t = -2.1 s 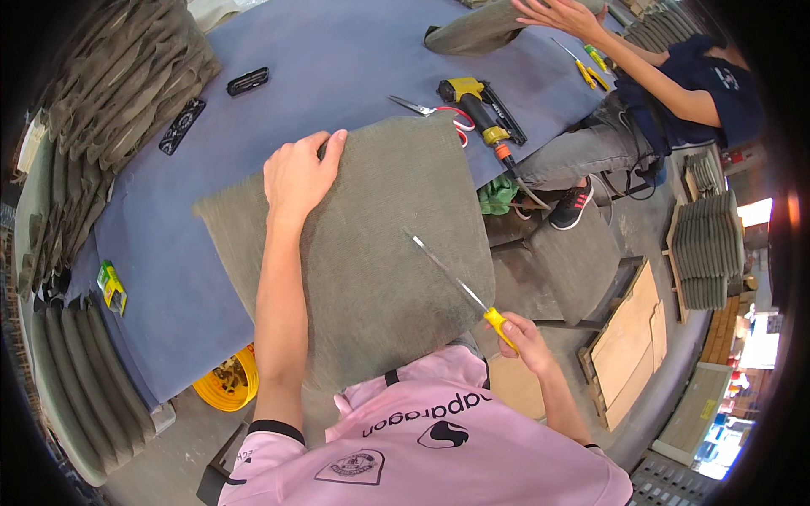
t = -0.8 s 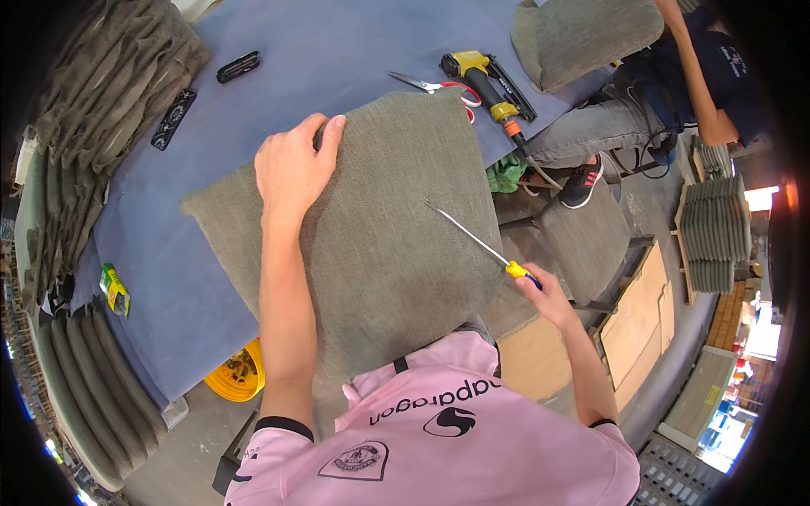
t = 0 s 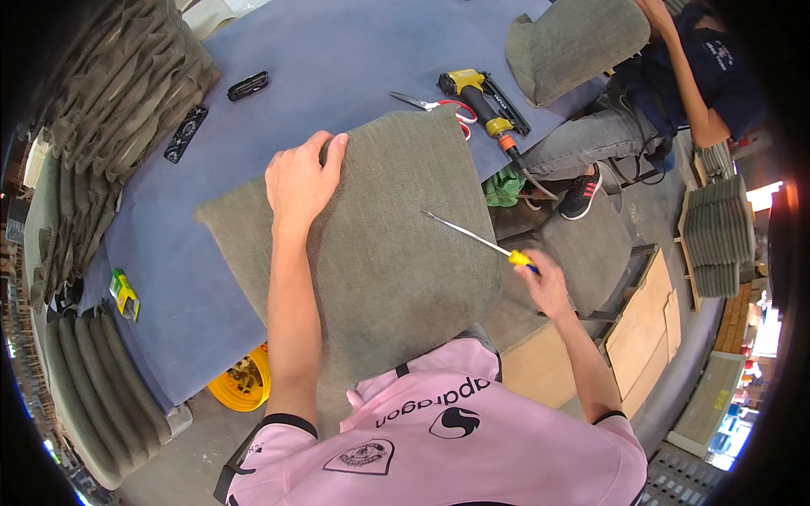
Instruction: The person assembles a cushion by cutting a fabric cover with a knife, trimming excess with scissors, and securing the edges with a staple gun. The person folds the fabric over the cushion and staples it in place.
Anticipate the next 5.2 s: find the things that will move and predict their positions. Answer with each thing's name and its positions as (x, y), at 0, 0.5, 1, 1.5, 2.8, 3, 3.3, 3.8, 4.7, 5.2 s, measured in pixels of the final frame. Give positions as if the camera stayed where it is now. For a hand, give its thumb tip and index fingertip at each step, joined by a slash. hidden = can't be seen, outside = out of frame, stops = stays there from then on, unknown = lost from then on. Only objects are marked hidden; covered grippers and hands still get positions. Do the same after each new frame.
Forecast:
long screwdriver with yellow and blue handle: (489, 244) (486, 231) (498, 240) (491, 245) (491, 246) (484, 267) (482, 280) (510, 233) (438, 170) (453, 107)
right hand: (515, 271)/(520, 259) (512, 248)/(525, 232) (523, 260)/(526, 242) (513, 265)/(517, 252) (513, 272)/(518, 266) (505, 284)/(502, 304) (496, 302)/(485, 330) (525, 234)/(510, 247) (459, 224)/(468, 204) (452, 158)/(464, 131)

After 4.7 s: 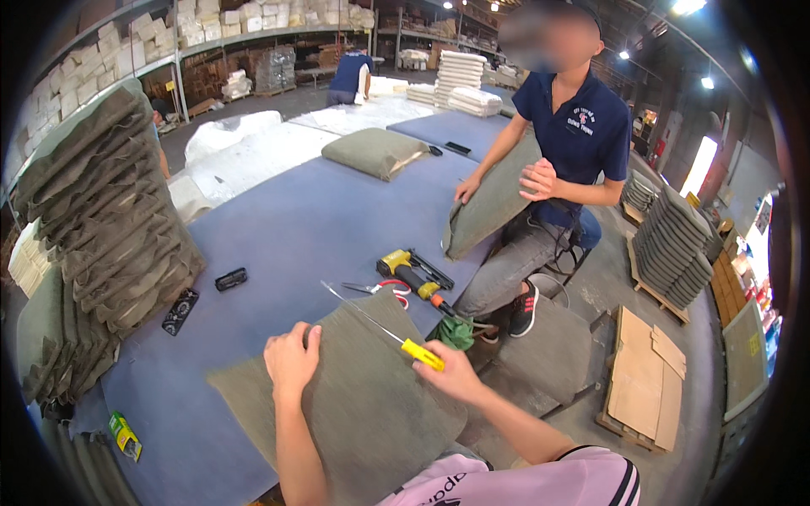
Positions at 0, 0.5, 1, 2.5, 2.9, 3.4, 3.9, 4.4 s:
grey-green fabric-covered cushion: (348, 398) (345, 396) (351, 398) (262, 369) (244, 396) (223, 381) (322, 357) (322, 357)
long screwdriver with yellow and blue handle: (390, 334) (392, 284) (399, 285) stops
left hand: (315, 329)/(306, 333) (318, 330)/(308, 333) (310, 332)/(302, 326) (264, 404)/(177, 370) (246, 445)/(202, 418) (218, 465)/(181, 446) (243, 447)/(224, 427) (376, 436)/(369, 431)
right hand: (414, 369)/(419, 353) (399, 323)/(403, 300) (401, 326)/(408, 307) (397, 435)/(389, 378) (317, 479)/(313, 416) (356, 432)/(341, 416) (414, 435)/(421, 422) (385, 433)/(403, 411)

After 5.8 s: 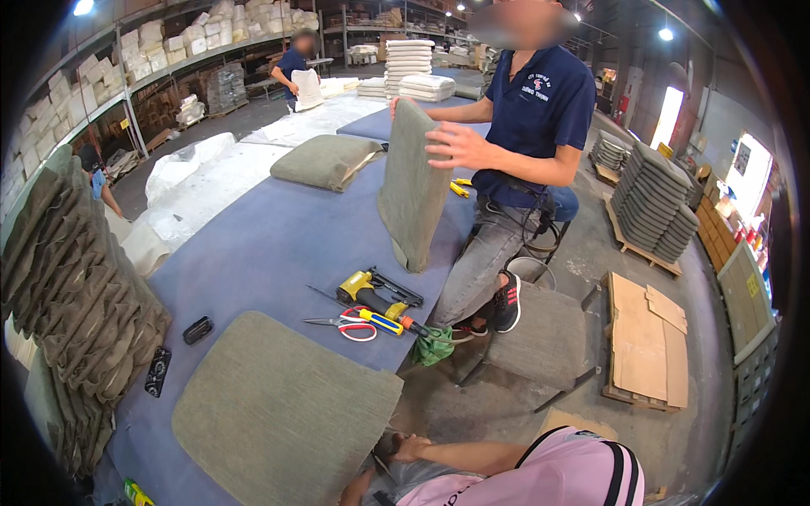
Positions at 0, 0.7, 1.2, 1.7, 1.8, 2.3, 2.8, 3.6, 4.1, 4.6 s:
grey-green fabric-covered cushion: (283, 411) (283, 411) (283, 411) (283, 411) (283, 411) (283, 411) (257, 459) (258, 458) (259, 456) (209, 459)
left hand: (372, 464)/(358, 472) (372, 462)/(353, 468) (378, 464)/(355, 464) (372, 467)/(355, 471) (371, 469)/(358, 472) outside outside outside outside outside
right hand: (385, 459)/(396, 434) (384, 462)/(395, 433) (389, 462)/(393, 437) (390, 462)/(393, 441) (395, 455)/(401, 440) (405, 373)/(397, 365) (391, 375)/(393, 382) (397, 382)/(389, 392) (343, 456)/(349, 449) (237, 417)/(246, 422)

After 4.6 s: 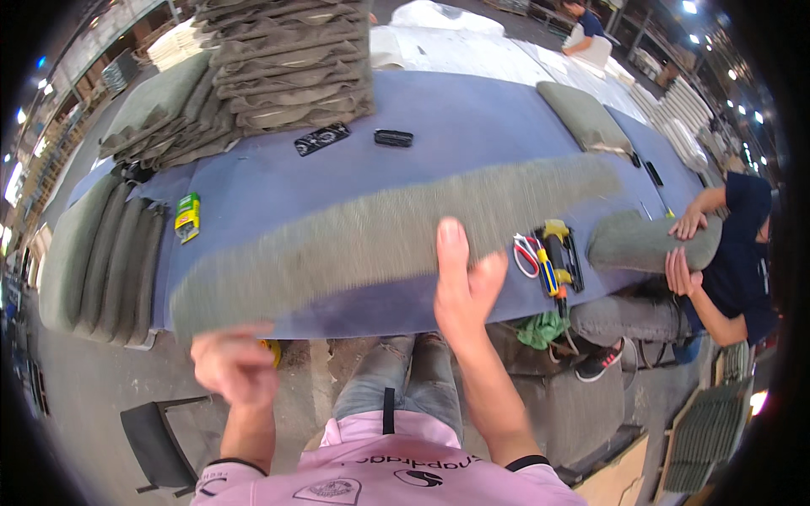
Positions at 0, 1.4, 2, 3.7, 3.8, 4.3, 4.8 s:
grey-green fabric-covered cushion: (392, 238) (410, 177) (411, 179) (288, 228) (343, 242) (410, 261) (401, 262)
yellow and black pneumatic staple gun: (559, 253) (570, 252) (486, 251) (558, 253) stops
scissors with red and white handles: (524, 253) (524, 253) (524, 253) (514, 267) (523, 296) (494, 401) (477, 399)
left hand: (236, 376)/(264, 364) (422, 131)/(414, 100) (409, 162)/(420, 118) (197, 261)/(203, 262) (288, 309)/(297, 304) (448, 364)/(457, 349) (462, 354)/(459, 344)
right hand: (439, 230)/(432, 240) (554, 238)/(574, 228) (441, 269)/(448, 253) (517, 276)/(519, 280) (518, 310)/(511, 308) (470, 408)/(470, 408) (451, 404)/(447, 406)

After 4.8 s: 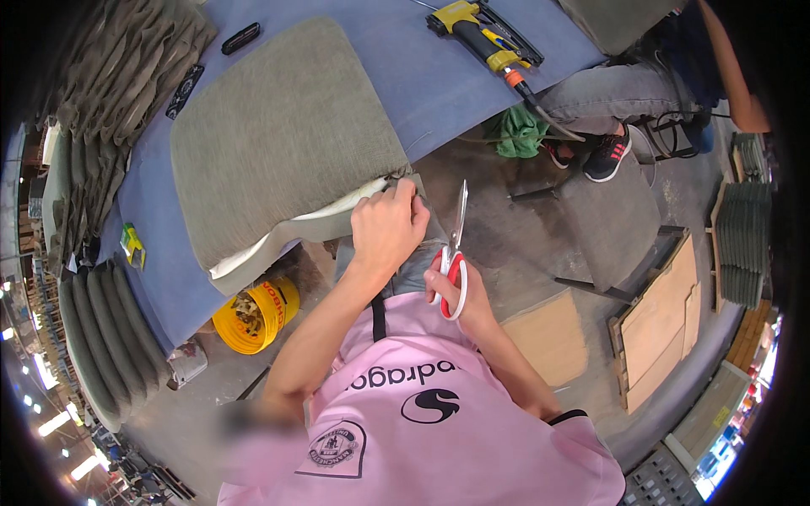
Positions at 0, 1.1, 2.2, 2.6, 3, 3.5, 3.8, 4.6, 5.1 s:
scissors with red and white handles: (453, 256) (405, 264) (425, 239) (422, 240) (429, 236) (425, 232) (429, 222) (466, 169) (470, 163)
left hand: (418, 205)/(407, 195) (396, 211)/(388, 221) (390, 191)/(394, 171) (394, 181)/(403, 171) (387, 183)/(394, 181) (386, 186)/(393, 183) (388, 184)/(393, 182) (400, 181)/(396, 185) (411, 274)/(416, 266)
right hand: (429, 272)/(430, 275) (392, 259)/(383, 289) (414, 243)/(419, 266) (415, 245)/(420, 265) (424, 244)/(430, 262) (417, 239)/(424, 249) (421, 231)/(429, 236) (475, 183)/(485, 171) (476, 181)/(501, 166)

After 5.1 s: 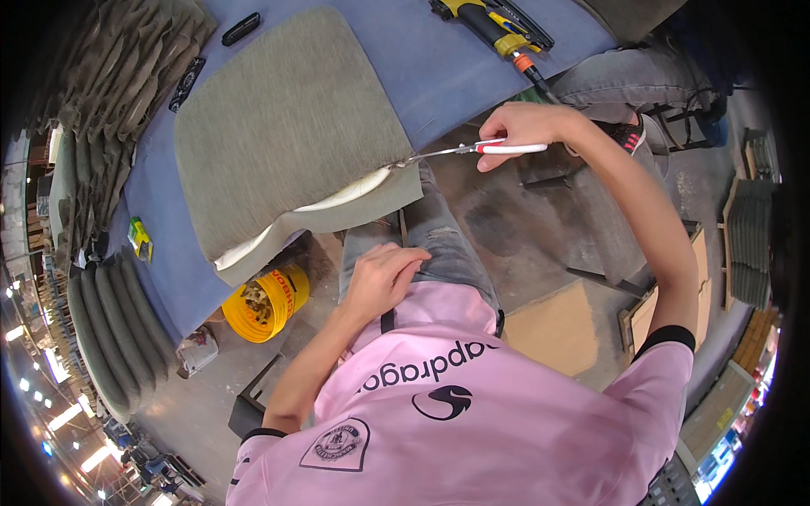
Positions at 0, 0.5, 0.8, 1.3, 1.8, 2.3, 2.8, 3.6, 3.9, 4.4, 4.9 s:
grey-green fabric-covered cushion: (291, 137) (291, 137) (291, 137) (282, 139) (284, 143) (282, 143) (280, 140) (273, 146) (293, 129) (278, 138) (272, 144)
scissors with red and white handles: (478, 149) (475, 143) (484, 188) (485, 176) (487, 167) (472, 137) (470, 142) (450, 141) (453, 73) (335, 219) (317, 223)
left hand: (417, 264)/(422, 256) (406, 262)/(415, 252) (388, 262)/(395, 244) (404, 178)/(408, 160) (409, 159)/(412, 166) (407, 160)/(409, 172) (417, 167)/(419, 176) (228, 259)/(229, 259) (278, 262)/(281, 262) (292, 255)/(278, 258) (294, 258)/(286, 262)
right hand: (484, 169)/(511, 153) (489, 161)/(510, 141) (489, 211)/(508, 190) (480, 199)/(512, 187) (485, 189)/(518, 179) (478, 159)/(507, 139) (480, 154)/(492, 144) (451, 115)/(436, 141) (422, 94)/(452, 90) (333, 245)/(367, 204) (317, 248)/(345, 205)

